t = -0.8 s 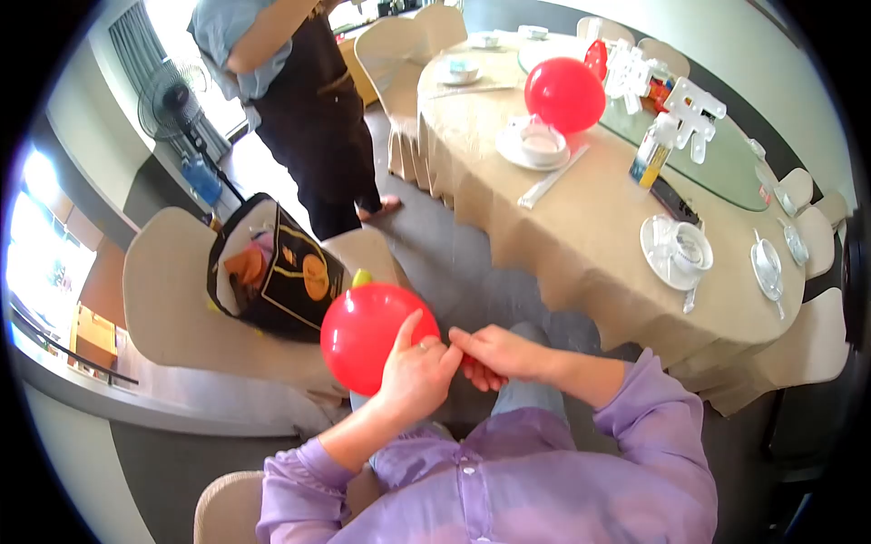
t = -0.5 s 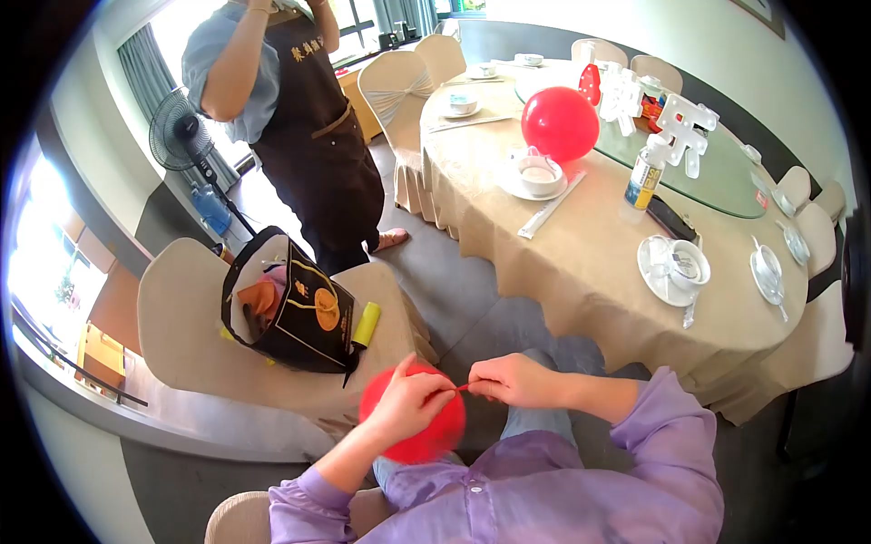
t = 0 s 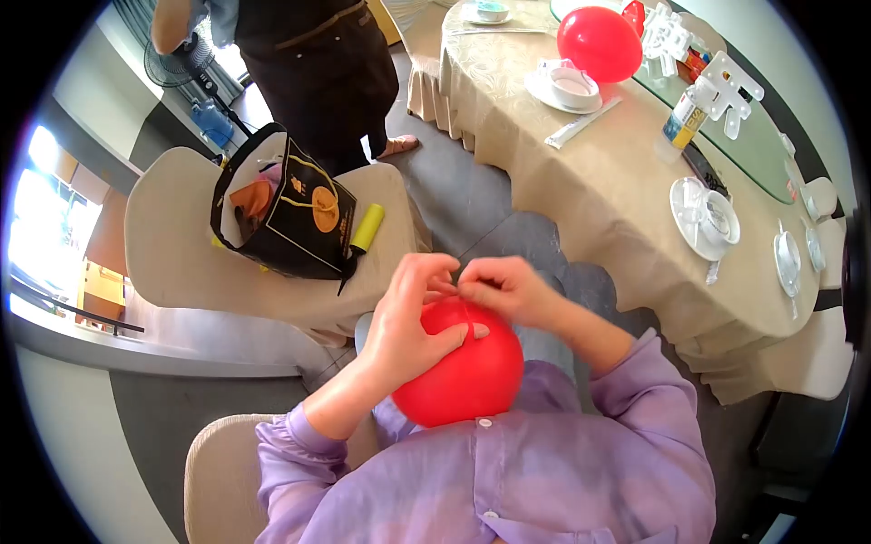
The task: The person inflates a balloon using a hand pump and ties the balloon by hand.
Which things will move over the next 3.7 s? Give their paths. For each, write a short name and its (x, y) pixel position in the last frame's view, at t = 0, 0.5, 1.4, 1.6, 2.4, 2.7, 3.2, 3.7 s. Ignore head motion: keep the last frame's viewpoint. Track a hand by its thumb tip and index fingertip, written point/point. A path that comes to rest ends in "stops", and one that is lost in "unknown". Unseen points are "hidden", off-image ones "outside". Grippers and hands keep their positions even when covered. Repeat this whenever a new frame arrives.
red balloon: (457, 362) (475, 293) (414, 223) (425, 193) (428, 174) (433, 185) (429, 195) (481, 186)
left hand: (470, 319)/(466, 273) (434, 245)/(444, 237) (416, 243)/(427, 249) (429, 259)/(443, 256) (452, 257)/(468, 234) (460, 267)/(474, 244) (438, 267)/(464, 255) (455, 265)/(457, 258)
right hand: (467, 284)/(470, 287) (454, 208)/(465, 231) (435, 236)/(439, 249) (457, 250)/(462, 252) (470, 247)/(476, 244) (478, 251)/(483, 250) (482, 253)/(489, 249) (482, 260)/(477, 259)

